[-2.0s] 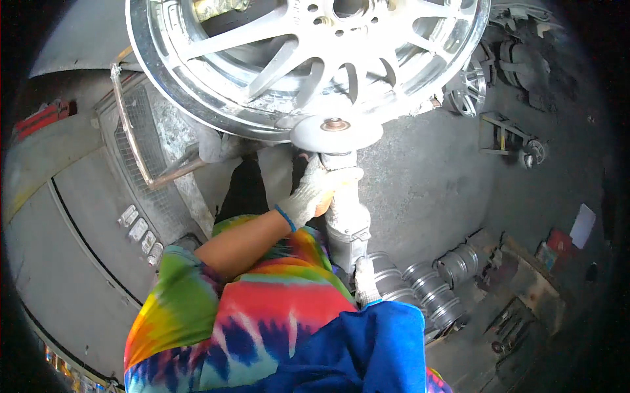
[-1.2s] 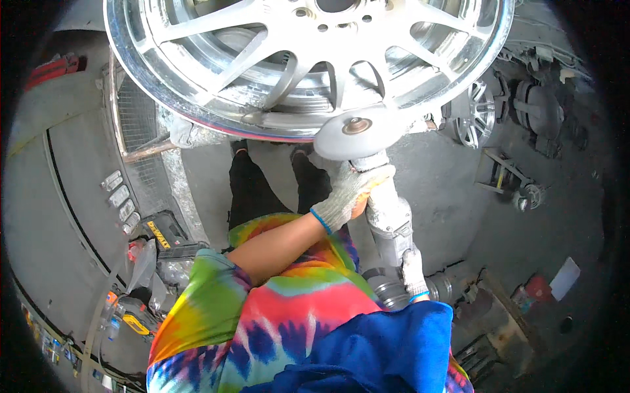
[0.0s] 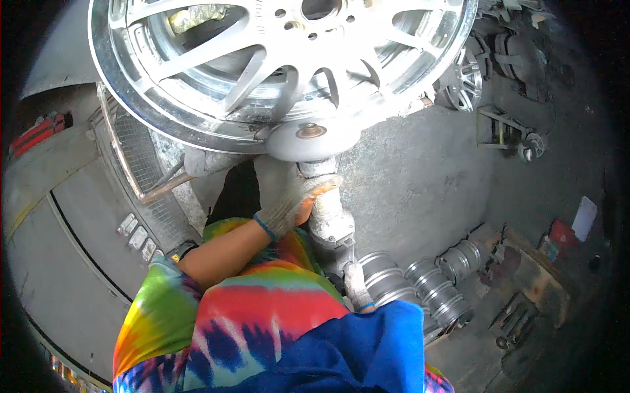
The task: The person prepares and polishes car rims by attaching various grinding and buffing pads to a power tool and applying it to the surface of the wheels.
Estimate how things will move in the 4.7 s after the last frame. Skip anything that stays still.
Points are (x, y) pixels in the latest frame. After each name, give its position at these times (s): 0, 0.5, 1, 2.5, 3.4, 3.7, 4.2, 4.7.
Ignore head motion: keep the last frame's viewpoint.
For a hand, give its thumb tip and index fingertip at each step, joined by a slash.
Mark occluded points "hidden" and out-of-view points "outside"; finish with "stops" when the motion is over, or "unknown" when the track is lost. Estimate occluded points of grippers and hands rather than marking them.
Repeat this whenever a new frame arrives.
large angle grinder with gray disc: (327, 204) (368, 191) (344, 202) (369, 184) (355, 188) (386, 176) (351, 196) (313, 209)
left hand: (337, 185)/(334, 169) (374, 170)/(363, 155) (354, 180)/(351, 163) (374, 166)/(366, 152) (357, 169)/(349, 154) (379, 161)/(378, 149) (354, 176)/(347, 158) (322, 183)/(318, 162)
right hand: (346, 262)/(344, 259) (392, 244)/(386, 242) (360, 261)/(359, 256) (403, 237)/(401, 228) (387, 244)/(390, 241) (425, 224)/(423, 215) (377, 254)/(382, 244) (332, 259)/(333, 255)

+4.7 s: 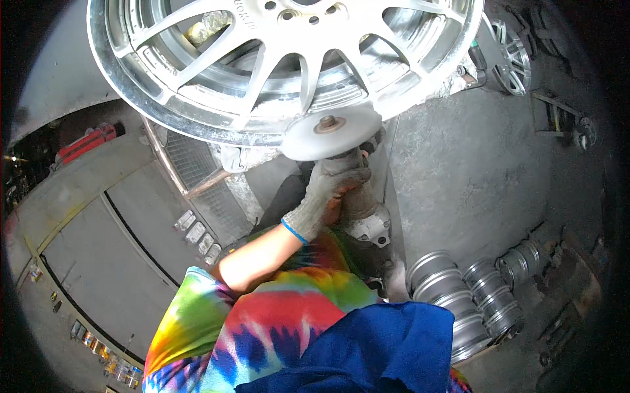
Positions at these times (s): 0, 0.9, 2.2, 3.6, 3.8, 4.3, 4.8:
large angle grinder with gray disc: (358, 203) (428, 181) (338, 234) (457, 152) (459, 153) (476, 155) (478, 150)
left hand: (361, 175)/(358, 152) (434, 165)/(429, 145) (304, 258)/(298, 212) (457, 133)/(449, 110) (460, 138)/(452, 116) (475, 125)/(459, 108) (474, 120)/(457, 101)
right hand: (380, 259)/(382, 254) (461, 238)/(463, 223) (441, 3)/outside (486, 202)/(480, 185) (494, 196)/(484, 185) (509, 196)/(500, 184) (512, 190)/(503, 182)

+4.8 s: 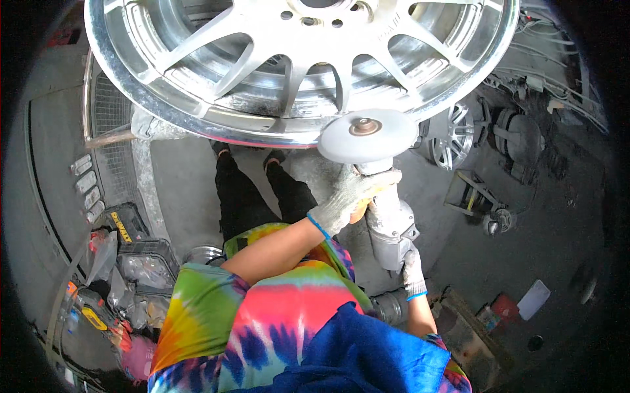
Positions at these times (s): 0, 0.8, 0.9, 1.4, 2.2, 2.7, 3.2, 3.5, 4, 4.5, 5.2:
large angle grinder with gray disc: (385, 204) (377, 206) (374, 208) (355, 216) (314, 219) (317, 218) (378, 209) (387, 204) (357, 215) (335, 220) (302, 224)
left hand: (396, 181)/(387, 158) (387, 182)/(385, 163) (384, 185)/(383, 165) (368, 192)/(370, 175) (327, 195)/(331, 178) (332, 193)/(330, 173) (386, 183)/(383, 166) (395, 179)/(391, 164) (367, 187)/(369, 172) (348, 192)/(351, 180) (315, 195)/(321, 180)
right hand: (404, 247)/(397, 237) (393, 259)/(389, 245) (389, 261)/(384, 248) (366, 271)/(365, 258) (319, 278)/(319, 268) (327, 275)/(327, 265) (400, 259)/(392, 250) (408, 254)/(403, 245) (368, 271)/(365, 259) (343, 276)/(340, 268) (308, 283)/(308, 276)

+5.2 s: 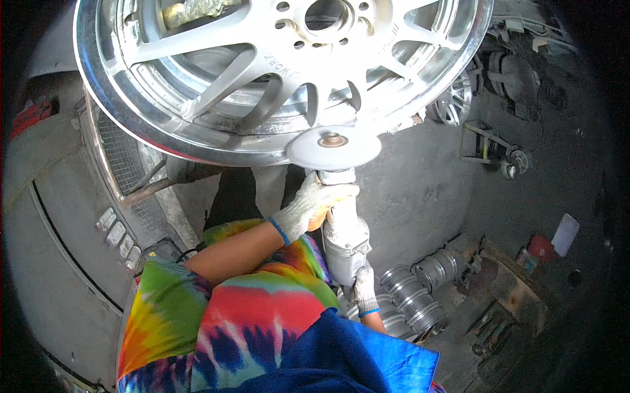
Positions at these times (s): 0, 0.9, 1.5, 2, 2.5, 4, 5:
large angle grinder with gray disc: (343, 216) (400, 185) (356, 206) (377, 198) (425, 164) (425, 168) (366, 198)
left hand: (353, 190)/(353, 176) (399, 167)/(393, 152) (362, 186)/(359, 169) (379, 180)/(373, 161) (426, 152)/(420, 133) (423, 151)/(413, 136) (371, 181)/(367, 166)
right hand: (358, 266)/(356, 260) (431, 228)/(424, 218) (379, 253)/(378, 241) (404, 240)/(398, 229) (461, 204)/(455, 189) (460, 205)/(455, 194) (393, 242)/(389, 232)

